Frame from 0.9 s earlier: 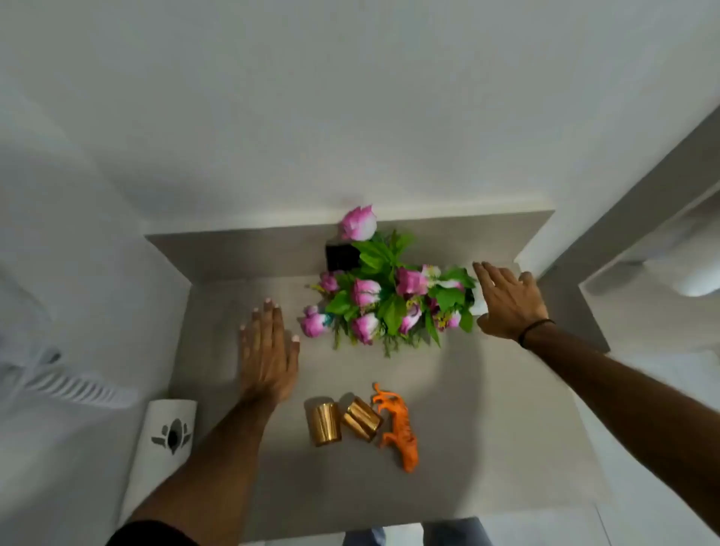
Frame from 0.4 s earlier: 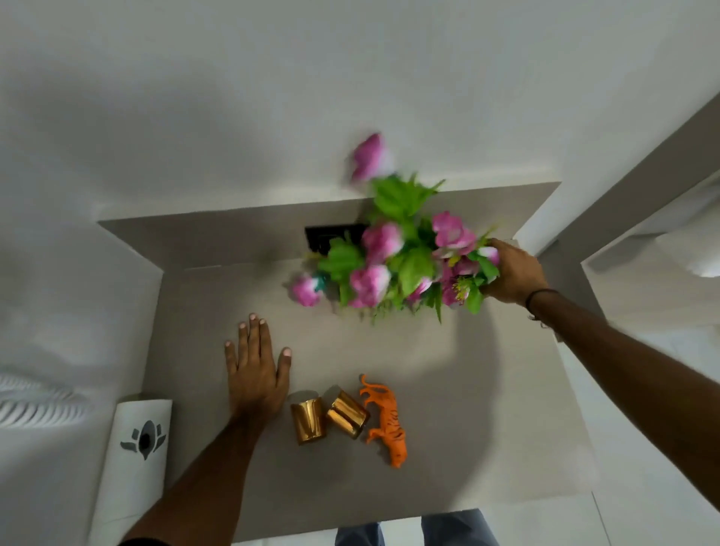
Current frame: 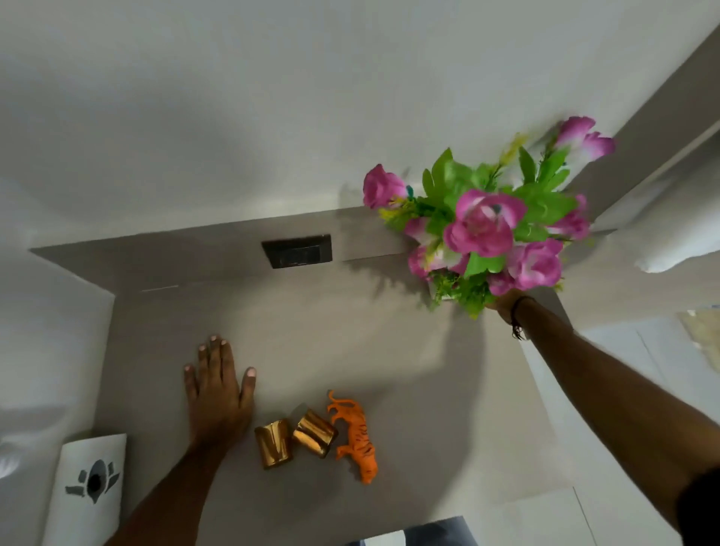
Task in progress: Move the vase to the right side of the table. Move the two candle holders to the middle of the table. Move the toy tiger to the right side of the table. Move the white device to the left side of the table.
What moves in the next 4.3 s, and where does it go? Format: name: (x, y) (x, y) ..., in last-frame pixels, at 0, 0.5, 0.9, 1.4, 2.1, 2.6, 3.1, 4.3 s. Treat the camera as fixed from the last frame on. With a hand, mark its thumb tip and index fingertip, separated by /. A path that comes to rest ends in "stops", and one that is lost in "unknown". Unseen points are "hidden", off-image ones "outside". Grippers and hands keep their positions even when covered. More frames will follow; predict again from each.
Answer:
white vase with pink flowers: (489, 239) (471, 243) stops
gold candle holder: (273, 444) (273, 444) (275, 446) (275, 310) stops
gold candle holder: (314, 433) (314, 433) (308, 429) (327, 306) stops
orange toy tiger: (356, 436) (356, 436) (356, 436) (356, 436) (380, 365) (382, 305) stops
white air freshener device: (85, 501) (85, 501) (85, 501) (85, 501) (85, 501) (85, 501) (78, 520) (119, 352)
left hand: (249, 371)/(222, 345) (266, 398)/(251, 419) (286, 424)/(263, 441) (289, 323)/(272, 302) (277, 402)/(255, 370) (279, 406)/(258, 371) (128, 531)/(70, 503) (153, 383)/(123, 371)
right hand: (490, 295)/(499, 286) (345, 410)/(361, 389) (306, 442)/(317, 423) (315, 324)/(337, 296) (370, 364)/(382, 361) (365, 323)/(393, 313) (307, 424)/(328, 373) (179, 363)/(162, 342)

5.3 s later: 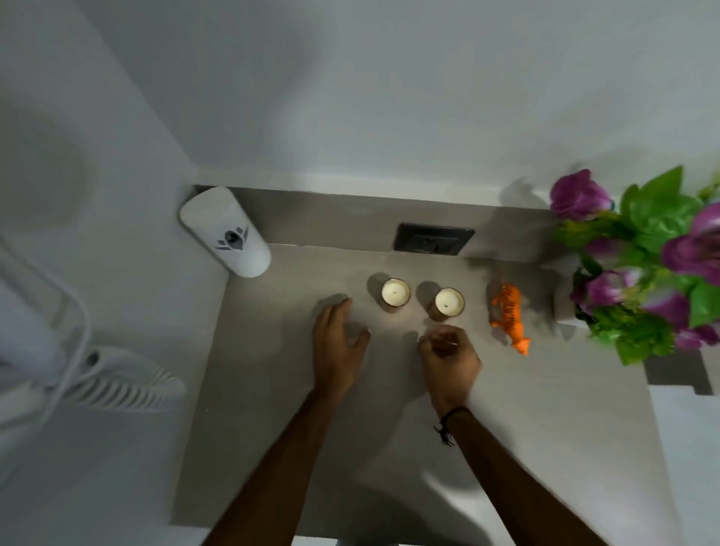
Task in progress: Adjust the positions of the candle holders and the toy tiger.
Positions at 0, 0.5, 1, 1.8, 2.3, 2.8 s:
gold candle holder: (395, 295) (398, 259) stops
gold candle holder: (447, 304) (443, 267) (456, 261) stops
orange toy tiger: (511, 316) (511, 316) (511, 316) (510, 291) (513, 299) (513, 299)
left hand: (367, 331)/(349, 303) (405, 273)/(389, 257) (406, 273)/(387, 257) (415, 352)/(385, 317) stops
right hand: (421, 342)/(430, 333) (427, 287)/(455, 266) (440, 269)/(466, 260) (515, 286)/(515, 290) (556, 353)/(565, 355) (579, 315)/(589, 318)

